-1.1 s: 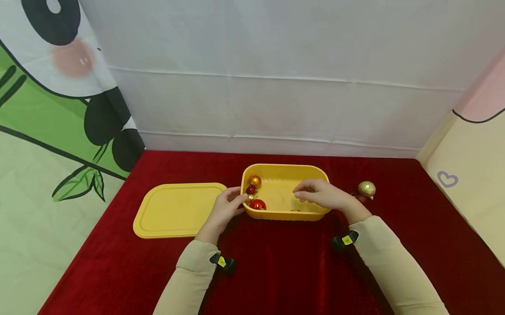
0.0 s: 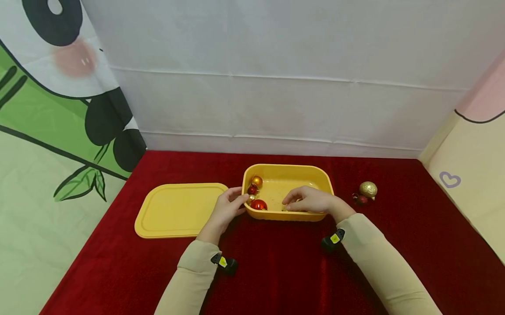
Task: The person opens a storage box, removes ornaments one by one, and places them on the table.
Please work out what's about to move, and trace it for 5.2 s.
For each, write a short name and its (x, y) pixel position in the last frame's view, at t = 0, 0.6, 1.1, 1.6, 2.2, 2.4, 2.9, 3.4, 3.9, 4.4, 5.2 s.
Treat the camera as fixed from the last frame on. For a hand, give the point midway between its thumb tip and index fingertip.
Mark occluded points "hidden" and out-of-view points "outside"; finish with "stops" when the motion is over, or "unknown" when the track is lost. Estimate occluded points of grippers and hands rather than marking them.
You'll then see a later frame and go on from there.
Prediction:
small shiny gold ball ornament: (285, 209) (286, 206) (291, 200) (300, 196) (318, 188) (326, 187) (341, 186) (360, 185) (366, 185) (369, 186) (370, 193)
right hand: (278, 206) (278, 202) (284, 195) (292, 190) (312, 184) (319, 183) (337, 182) (356, 182) (362, 182) (365, 183) (365, 191)

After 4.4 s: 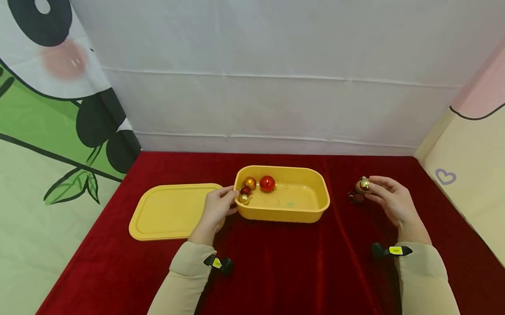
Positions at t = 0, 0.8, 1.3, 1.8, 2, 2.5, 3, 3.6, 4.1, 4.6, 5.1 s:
small shiny gold ball ornament: (365, 185) (365, 192) (365, 196) (360, 202) stops
right hand: (360, 182) (360, 190) (358, 193) (354, 187) (346, 184) (319, 184) (301, 187) (265, 206) (251, 207) (244, 203) (238, 202)

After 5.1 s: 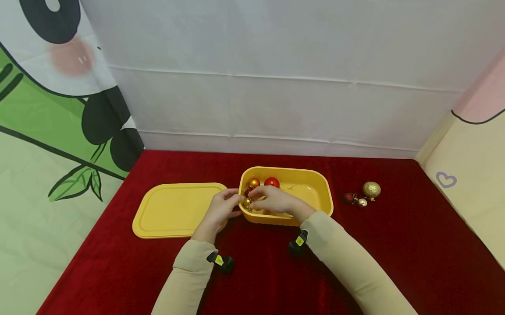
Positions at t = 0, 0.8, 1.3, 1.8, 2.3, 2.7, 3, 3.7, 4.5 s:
small shiny gold ball ornament: (247, 202) (246, 203) (251, 198) (263, 193) (285, 188) (308, 186) (324, 185) (353, 179) (379, 181)
right hand: (242, 202) (238, 204) (243, 198) (255, 193) (278, 187) (301, 186) (316, 185) (346, 178) (370, 179)

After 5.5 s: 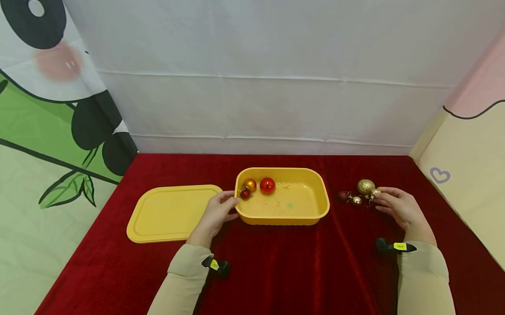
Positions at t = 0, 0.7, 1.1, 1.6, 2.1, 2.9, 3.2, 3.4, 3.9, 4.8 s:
small shiny gold ball ornament: (376, 193) (366, 199) stops
right hand: (367, 191) (362, 196) (367, 187) (365, 178) (347, 176) (313, 173) (301, 174) (293, 175) (276, 178) (245, 185)

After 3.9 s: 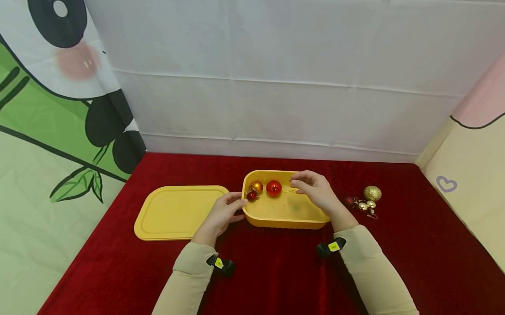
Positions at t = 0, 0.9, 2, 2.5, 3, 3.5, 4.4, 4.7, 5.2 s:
small shiny dark red ball ornament: (252, 195) (252, 195) (251, 196) (250, 203) (251, 199) (255, 196) (269, 189) (277, 188) (291, 186)
right hand: (284, 180) (252, 186) (244, 197) (243, 204) (243, 200) (248, 196) (261, 190) (269, 188) (284, 186)

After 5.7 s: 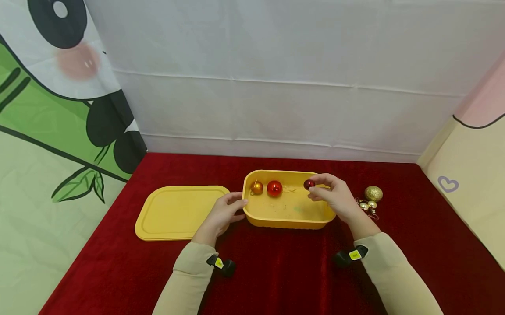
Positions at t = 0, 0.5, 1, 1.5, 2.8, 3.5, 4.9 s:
small shiny dark red ball ornament: (309, 185) (328, 184) (349, 185) (367, 189) (384, 210) (382, 211) hidden
right hand: (302, 185) (320, 184) (342, 185) (360, 189) (375, 206) (374, 210) (357, 188)

